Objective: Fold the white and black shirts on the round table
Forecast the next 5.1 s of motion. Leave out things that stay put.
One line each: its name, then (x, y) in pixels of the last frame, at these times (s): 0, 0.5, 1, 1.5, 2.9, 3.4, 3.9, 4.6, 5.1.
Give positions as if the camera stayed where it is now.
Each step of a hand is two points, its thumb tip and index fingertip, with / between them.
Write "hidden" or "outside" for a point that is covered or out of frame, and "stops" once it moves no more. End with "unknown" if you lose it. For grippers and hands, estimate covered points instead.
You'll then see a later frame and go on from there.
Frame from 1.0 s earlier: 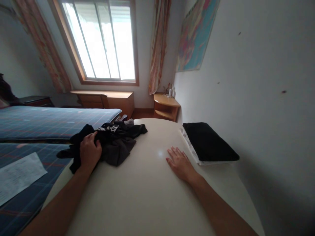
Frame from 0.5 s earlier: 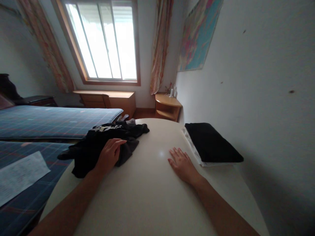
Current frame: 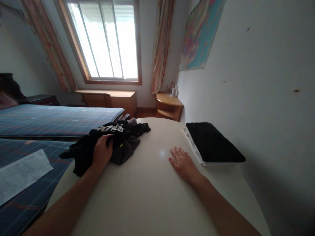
black T-shirt with LIFE print: (109, 134) (127, 147) (146, 146) (154, 151) (174, 170) (169, 200) (162, 193) (161, 206) (156, 200)
left hand: (112, 140)/(113, 136) (145, 170)/(156, 172) (134, 153)/(137, 150) (149, 175)/(156, 176) (143, 163)/(146, 151) (150, 194)/(151, 198) (138, 153)/(134, 141) (144, 174)/(147, 155) (124, 144)/(125, 141)
right hand: (170, 158)/(171, 150) (156, 175)/(150, 161) (199, 150)/(192, 147) (169, 170)/(162, 159) (178, 159)/(177, 148) (185, 160)/(180, 159) (184, 169)/(186, 164) (181, 159)/(176, 154) (187, 166)/(188, 166)

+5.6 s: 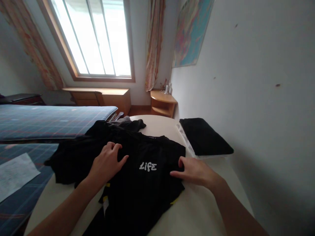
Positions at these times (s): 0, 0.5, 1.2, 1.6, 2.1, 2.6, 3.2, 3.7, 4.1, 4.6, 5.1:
black T-shirt with LIFE print: (144, 182) (141, 163) (143, 160) (142, 150) (145, 149) (149, 153) (148, 148) (149, 150) (149, 148) (150, 145) (149, 145)
left hand: (126, 154)/(122, 150) (117, 140)/(111, 133) (124, 152)/(117, 136) (129, 150)/(119, 133) (136, 163)/(139, 165) (142, 168)/(146, 160) (106, 139)/(108, 135) (133, 181)/(137, 175) (128, 170)/(133, 171) (120, 143)/(121, 143) (117, 140)/(113, 139)
right hand: (172, 173)/(180, 169) (181, 141)/(178, 139) (181, 141)/(183, 138) (172, 153)/(172, 139) (164, 157)/(162, 156) (174, 148)/(171, 146) (192, 139)/(190, 135) (179, 152)/(180, 137) (188, 139)/(190, 137) (178, 160)/(176, 155) (180, 160)/(177, 157)

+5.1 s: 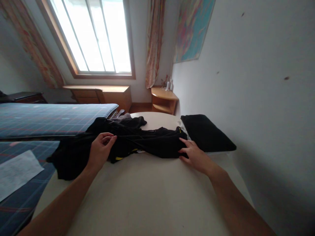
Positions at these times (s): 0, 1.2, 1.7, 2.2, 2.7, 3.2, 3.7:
left hand: (117, 136)/(113, 136) (145, 166)/(146, 162) (142, 163)/(144, 162) (150, 175)/(150, 171) (146, 166)/(148, 167) (145, 161)/(145, 162) (144, 167)/(147, 165)
right hand: (181, 157)/(178, 154) (152, 179)/(153, 172) (153, 173)/(150, 175) (159, 163)/(156, 163) (156, 165)/(156, 165) (155, 163)/(156, 159) (153, 167)/(157, 167)

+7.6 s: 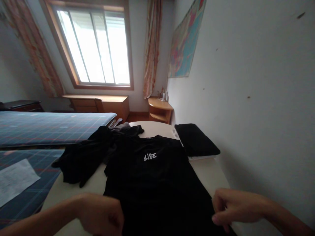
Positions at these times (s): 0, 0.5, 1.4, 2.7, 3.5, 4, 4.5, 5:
black T-shirt with LIFE print: (157, 187) (155, 185) (150, 184) (146, 183) stops
left hand: outside (118, 158)/(119, 153) (120, 143)/(126, 135) (119, 163)/(118, 166) (118, 169)/(118, 171) (110, 164)/(110, 165) (111, 163)/(113, 160) (115, 159)/(114, 158)
right hand: (215, 220)/(225, 228) (203, 224)/(189, 202) (173, 178)/(170, 172) (160, 171)/(162, 174) (160, 172)/(162, 174) (159, 181)/(159, 178) (165, 170)/(163, 161) (173, 174)/(174, 176)

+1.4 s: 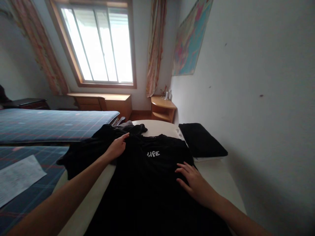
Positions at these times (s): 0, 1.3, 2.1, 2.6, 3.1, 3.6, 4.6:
left hand: (124, 142)/(129, 133) (123, 162)/(122, 165) (122, 168)/(122, 170) (114, 163)/(113, 164) (114, 162)/(117, 159) (119, 158)/(118, 157) (121, 154)/(119, 153)
right hand: (178, 179)/(175, 173) (165, 172)/(167, 174) (165, 173)/(166, 174) (163, 182)/(163, 179) (169, 170)/(167, 161) (178, 175)/(179, 177) outside/(155, 213)

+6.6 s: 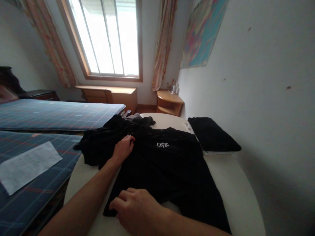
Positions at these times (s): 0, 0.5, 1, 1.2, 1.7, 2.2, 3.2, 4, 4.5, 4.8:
left hand: (132, 142)/(134, 141) (132, 142)/(135, 141) (132, 142)/(135, 142) (133, 143)/(135, 142) (132, 141)/(134, 141) (132, 141)/(134, 141) (135, 141)/(135, 140) (149, 222)/(168, 189) (152, 212)/(155, 211) (155, 197)/(158, 198)
right hand: (116, 215)/(115, 209) (151, 203)/(147, 207) (153, 226)/(144, 221) (157, 233)/(144, 224) (179, 204)/(173, 202) (177, 218)/(172, 214) (180, 217)/(173, 219) (234, 214)/(213, 205) (215, 216)/(216, 208) (215, 193)/(210, 193)

